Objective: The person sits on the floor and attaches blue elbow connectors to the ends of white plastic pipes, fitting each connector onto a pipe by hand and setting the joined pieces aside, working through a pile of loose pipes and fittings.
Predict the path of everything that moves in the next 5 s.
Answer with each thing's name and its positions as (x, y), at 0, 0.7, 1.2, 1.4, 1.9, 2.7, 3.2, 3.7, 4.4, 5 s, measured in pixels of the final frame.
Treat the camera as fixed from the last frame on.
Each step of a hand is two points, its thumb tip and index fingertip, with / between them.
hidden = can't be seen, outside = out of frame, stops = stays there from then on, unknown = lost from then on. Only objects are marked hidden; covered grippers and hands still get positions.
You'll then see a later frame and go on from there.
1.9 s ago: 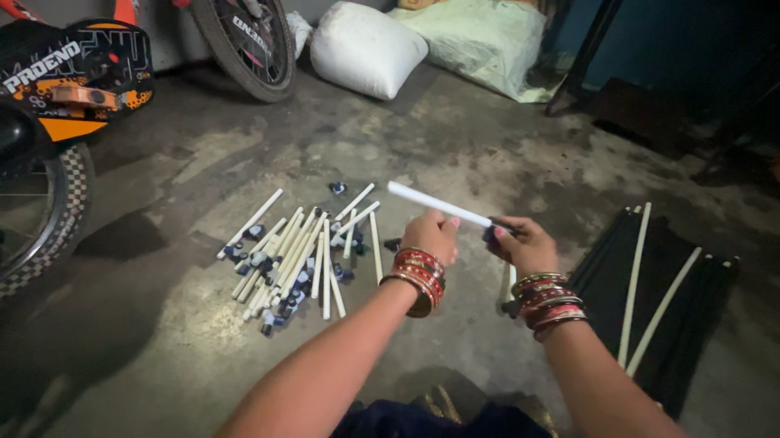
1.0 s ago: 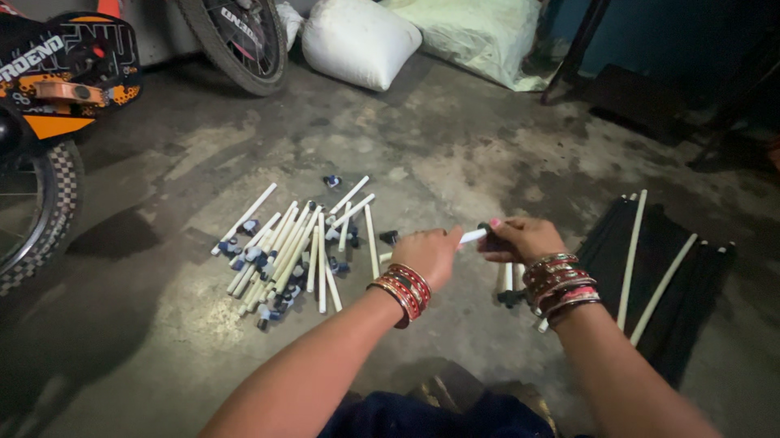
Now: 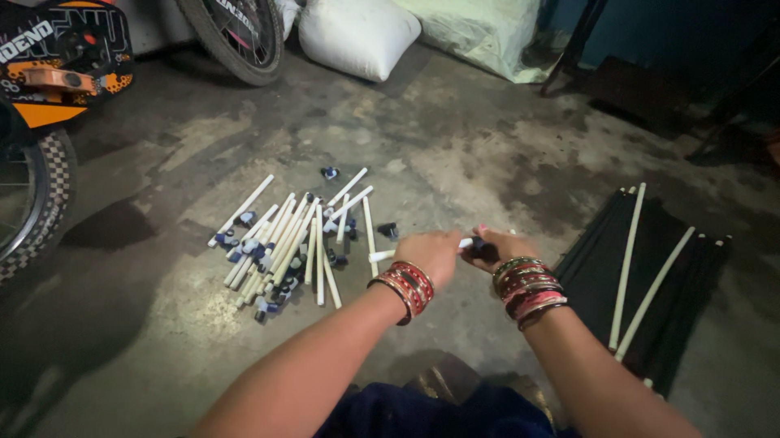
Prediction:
long white pipe: (420, 249) (430, 252) (432, 252) (437, 251) (416, 234) (427, 240) (420, 248) (423, 245) (427, 261) (424, 251)
dark pipe connector: (483, 249) (483, 237) (479, 231) (486, 229) (478, 229) (486, 227) (479, 237) (479, 228) (479, 238) (478, 236)
left hand: (458, 246)/(450, 245) (451, 246)/(439, 253) (458, 245)/(452, 258) (473, 237)/(461, 255) (461, 233)/(452, 226) (461, 234)/(451, 234) (451, 246)/(443, 243) (460, 236)/(453, 249) (458, 247)/(453, 261) (461, 247)/(452, 249)
right hand: (479, 225)/(475, 232) (486, 219)/(480, 216) (484, 218)/(477, 210) (487, 215)/(479, 206) (485, 210)/(478, 206) (493, 209)/(488, 208) (481, 214)/(475, 221) (484, 211)/(478, 210) (481, 221)/(473, 214) (481, 215)/(475, 213)

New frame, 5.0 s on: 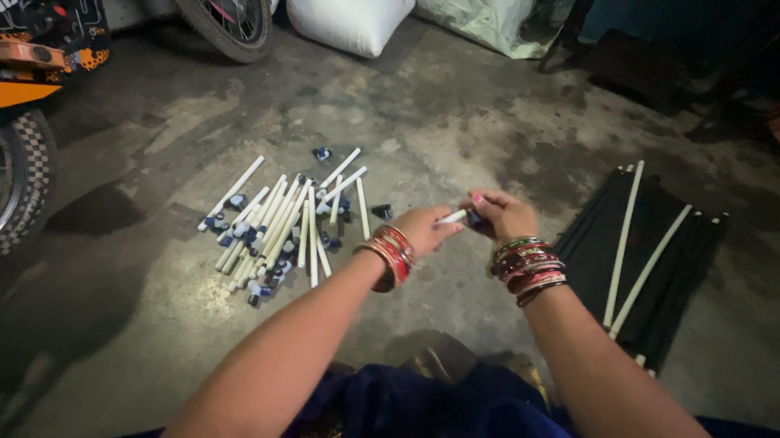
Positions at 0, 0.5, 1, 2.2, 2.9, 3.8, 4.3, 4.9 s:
long white pipe: (420, 231) (410, 230) (414, 230) (387, 241) (382, 248) stops
dark pipe connector: (475, 217) (471, 232) (475, 216) (527, 251) hidden hidden hidden hidden
short white pipe: (344, 185) (344, 185) (344, 185) (344, 185) (344, 185) (339, 179) (432, 207) (448, 226)
left hand: (458, 228)/(448, 229) (444, 228)/(436, 227) (447, 226)/(440, 223) (410, 237)/(409, 226) (319, 237)/(319, 228) (333, 210)/(321, 212) (399, 220)/(401, 225) (376, 229)/(379, 217)
right hand: (479, 194)/(473, 193) (472, 211)/(472, 220) (487, 206)/(478, 205) (538, 253)/(534, 252) (449, 236)/(454, 227) (420, 244)/(423, 233) (427, 226)/(426, 231) (436, 227)/(434, 231)

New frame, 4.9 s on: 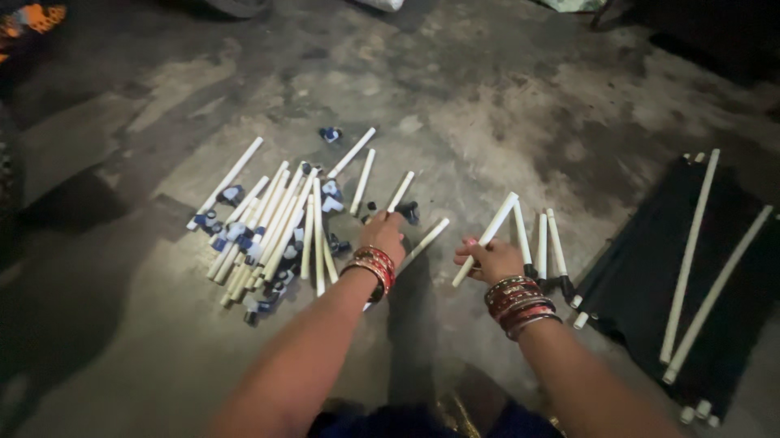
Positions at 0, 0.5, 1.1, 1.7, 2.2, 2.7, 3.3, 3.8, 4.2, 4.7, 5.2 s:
short white pipe: (485, 240) (498, 233) (535, 220) (643, 193) (637, 204) (625, 223) (638, 210) (632, 203) (621, 218) (581, 221) (584, 264)
dark corner connector: (408, 212) (404, 209) (445, 222) (517, 233) (524, 230) (521, 228) (523, 223) (509, 232) (522, 242) (482, 229) (501, 254)
left hand: (397, 238)/(401, 224) (398, 232)/(411, 219) (452, 231)/(452, 214) (505, 225)/(518, 204) (514, 216)/(528, 200) (527, 216)/(534, 200) (529, 207)/(539, 189) (516, 213)/(521, 210) (535, 237)/(539, 224) (489, 211)/(491, 211) (516, 249)/(520, 246)
right hand: (470, 240)/(466, 242) (483, 232)/(477, 235) (514, 217)/(509, 215) (624, 189)/(611, 174) (614, 202)/(603, 195) (614, 211)/(598, 215) (621, 191)/(604, 200) (614, 207)/(609, 199) (608, 210)/(598, 214) (582, 234)/(609, 223) (561, 263)/(554, 248)

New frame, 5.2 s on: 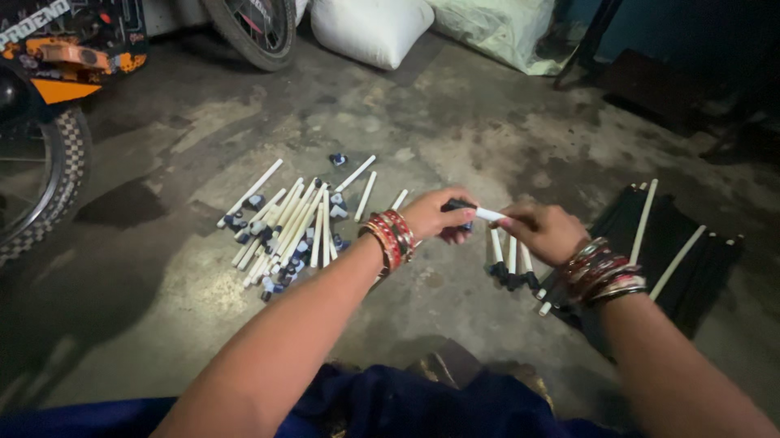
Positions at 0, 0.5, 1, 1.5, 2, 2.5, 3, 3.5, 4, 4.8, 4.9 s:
short white pipe: (522, 226) (526, 222) (521, 231) (518, 232) (526, 239) (515, 243) (481, 218) (498, 249) (461, 255) stops
dark corner connector: (459, 211) (459, 202) (461, 206) (465, 201) (465, 213) (458, 220) (422, 232) (464, 291) hidden hidden hidden
blue and grey connector: (341, 245) (341, 245) (341, 245) (341, 245) (341, 245) (341, 245) (341, 245) (341, 245) (341, 231) (350, 233) (356, 223)
left hand: (472, 213)/(477, 213) (463, 195)/(459, 189) (465, 201)/(469, 206) (474, 209)/(481, 190) (480, 218)/(475, 223) (469, 220)/(462, 212) (417, 227)/(423, 228) (383, 249)/(378, 247) (341, 251)/(341, 237) (346, 248)/(345, 240) (349, 234)/(349, 229)
right hand: (505, 225)/(503, 219) (495, 219)/(498, 210) (490, 226)/(495, 217) (494, 220)/(490, 223) (494, 234)/(496, 229) (488, 238)/(493, 236) (516, 221)/(528, 216) (496, 240)/(494, 232) (454, 254)/(451, 243) stops

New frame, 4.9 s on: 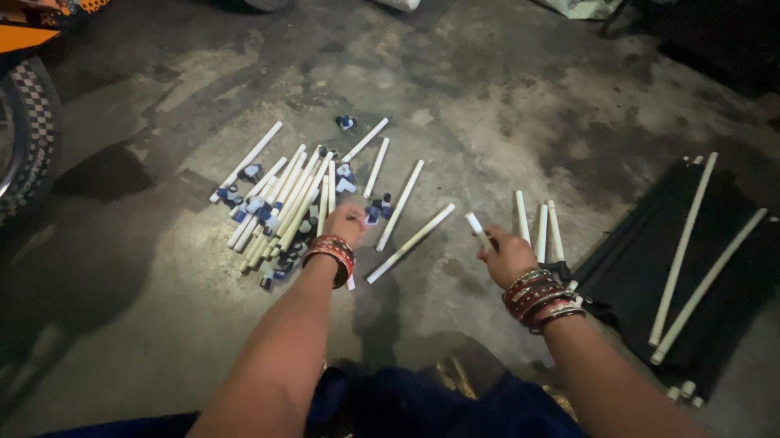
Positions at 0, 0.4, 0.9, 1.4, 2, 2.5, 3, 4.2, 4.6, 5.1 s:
short white pipe: (490, 249) (489, 237) (503, 238) (516, 239) (529, 248) (520, 247) (525, 255) (487, 275) stops
blue and grey connector: (370, 215) (438, 201) (459, 204) (481, 199) (475, 209) (482, 212) (501, 219) (478, 232) stops
left hand: (361, 218)/(362, 213) (422, 201)/(430, 200) (456, 209)/(454, 205) (477, 207)/(476, 199) (487, 206)/(479, 213) (483, 223)/(490, 204) (430, 233)/(418, 214) (315, 226)/(312, 214) (371, 217)/(378, 197) (381, 223)/(384, 208)
right hand: (483, 248)/(481, 232) (479, 237)/(476, 216) (489, 237)/(483, 219) (500, 229)/(491, 228) (501, 239)/(498, 228) (500, 237)/(500, 245) (514, 253)/(520, 238) (535, 269)/(531, 251) (519, 266)/(520, 259) (519, 267)/(534, 259)

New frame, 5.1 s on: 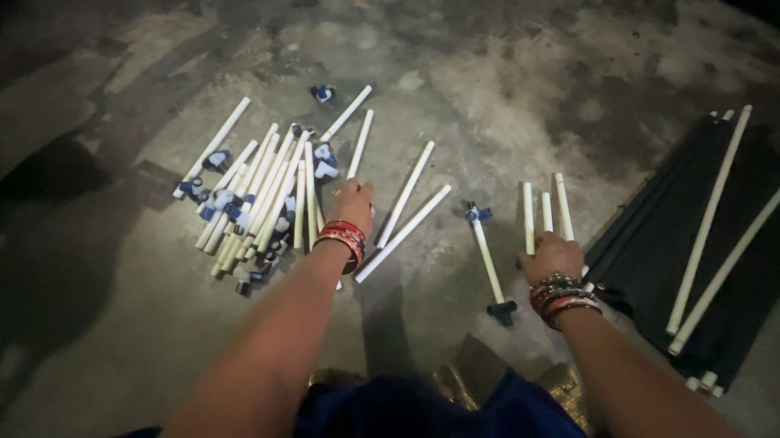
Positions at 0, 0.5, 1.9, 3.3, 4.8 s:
blue and grey connector: (368, 201) (377, 189) (399, 176) (421, 154) (409, 155)
white pipe with dark connector: (529, 223) (503, 200) (453, 238) (478, 237) (457, 238)
left hand: (367, 214)/(369, 197) (370, 187)/(371, 178) (409, 175)/(419, 165) (435, 160)/(438, 138) (418, 148)/(409, 157)
right hand: (523, 256)/(539, 246) (516, 225)/(524, 218) (492, 229)/(475, 227) (510, 222)/(487, 225) (490, 225)/(468, 227)

